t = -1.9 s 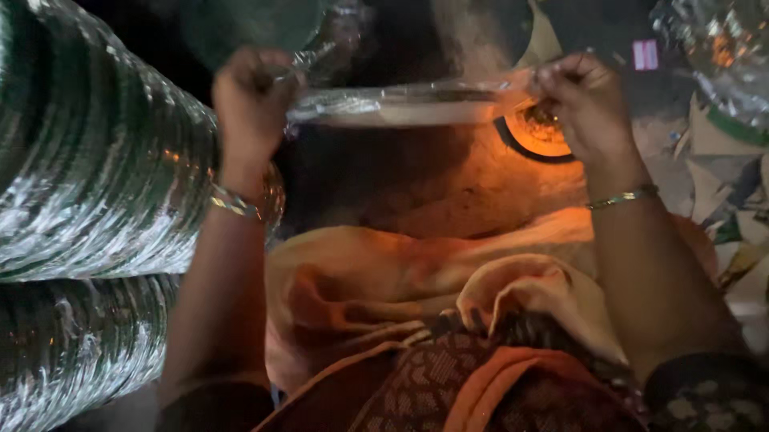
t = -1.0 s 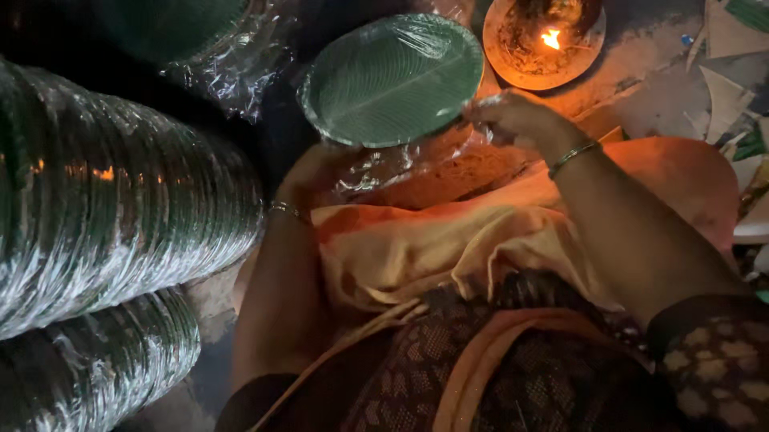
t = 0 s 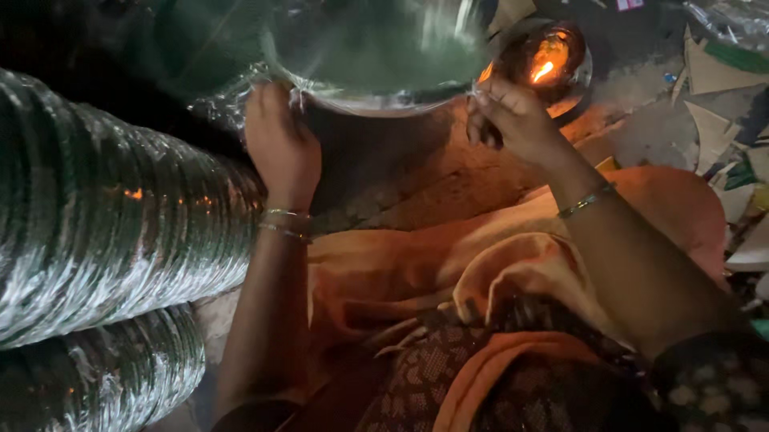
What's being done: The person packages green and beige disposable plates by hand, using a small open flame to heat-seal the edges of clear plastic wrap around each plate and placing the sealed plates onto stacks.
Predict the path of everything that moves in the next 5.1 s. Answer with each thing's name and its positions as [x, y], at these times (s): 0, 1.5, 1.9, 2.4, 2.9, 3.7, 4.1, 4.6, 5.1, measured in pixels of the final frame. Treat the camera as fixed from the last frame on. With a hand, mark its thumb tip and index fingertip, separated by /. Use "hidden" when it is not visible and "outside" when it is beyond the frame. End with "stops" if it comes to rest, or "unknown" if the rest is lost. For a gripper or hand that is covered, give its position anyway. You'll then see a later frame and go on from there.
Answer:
plastic-wrapped green and beige plates: [379, 48] [425, 185] [441, 192] [471, 151] [458, 152] [398, 115] [406, 124] [426, 177] [417, 142]
left hand: [293, 108]/[287, 87] [361, 126]/[359, 124] [334, 137]/[350, 132] [407, 168]/[396, 156] [398, 159]/[379, 153] [375, 185]/[377, 170] [360, 202]/[352, 187] [225, 155]/[223, 156] [299, 108]/[297, 96]
right hand: [479, 95]/[472, 109] [441, 134]/[437, 133] [371, 148]/[369, 141] [550, 80]/[549, 80] [533, 88]/[530, 92] [497, 90]/[489, 84] [488, 169]/[495, 170] [520, 113]/[532, 112] [516, 69]/[512, 75]

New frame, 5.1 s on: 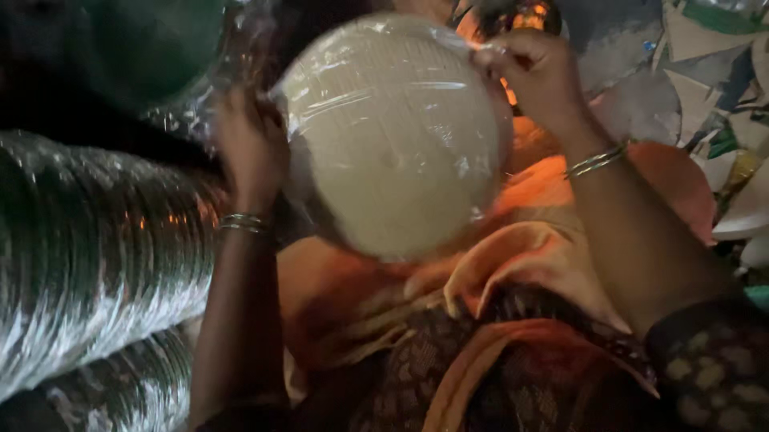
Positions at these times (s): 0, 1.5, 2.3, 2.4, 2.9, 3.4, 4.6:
plastic-wrapped green and beige plates: [390, 138] [419, 161] [403, 115] [352, 127] outside outside outside
plastic-wrapped green and beige plates: [144, 46] [144, 46] [144, 46] [144, 46] [144, 46] [144, 46] [221, 113]
left hand: [263, 112]/[260, 100] [393, 81]/[394, 74] [341, 127]/[311, 96] [307, 154]/[237, 102] outside [114, 200]/[65, 183] unknown
right hand: [487, 54]/[483, 60] [435, 106]/[435, 96] [497, 63]/[488, 57] [456, 100]/[436, 82] unknown

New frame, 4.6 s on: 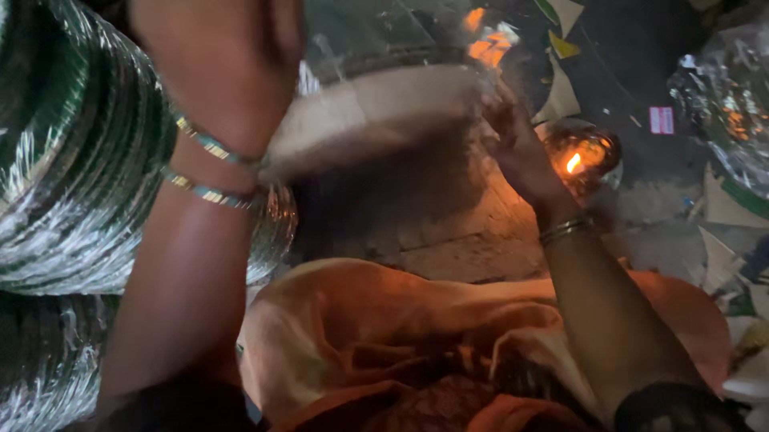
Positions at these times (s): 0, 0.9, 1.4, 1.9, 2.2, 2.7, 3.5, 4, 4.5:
plastic-wrapped green and beige plates: [379, 102] [444, 135] [458, 141] [460, 140] [504, 235] [448, 165] [510, 197] [488, 193] [491, 212]
right hand: [493, 143]/[493, 102] [528, 208]/[532, 201] [494, 197]/[496, 200] [531, 178]/[526, 175] [603, 202]/[590, 191] [532, 144]/[526, 152] [579, 162]/[590, 162] [498, 173]/[494, 163] [450, 164]/[450, 156]

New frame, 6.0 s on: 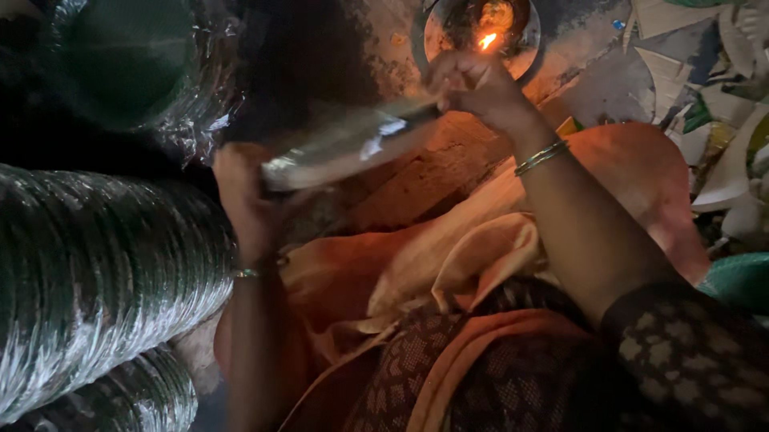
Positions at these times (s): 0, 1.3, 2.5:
plastic-wrapped green and beige plates: [351, 146] [298, 38] [385, 145]
left hand: [326, 188]/[287, 157] [199, 108]/[196, 93] [294, 104]/[294, 110]
right hand: [435, 93]/[440, 89] [428, 59]/[429, 65] [451, 98]/[450, 78]

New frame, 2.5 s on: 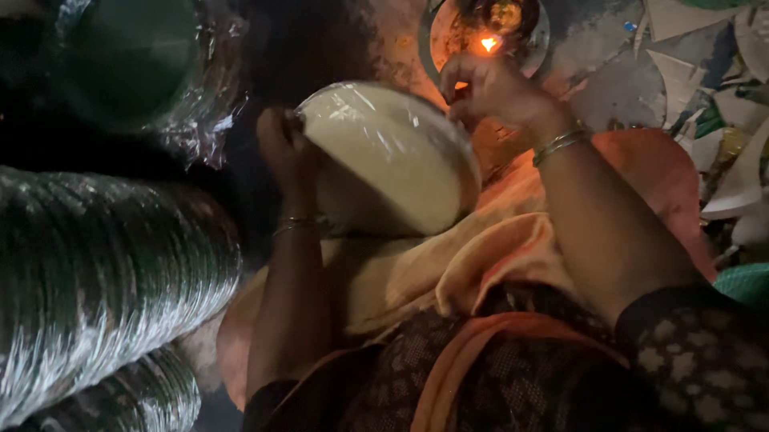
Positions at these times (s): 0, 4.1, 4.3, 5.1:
plastic-wrapped green and beige plates: [384, 158] outside stops

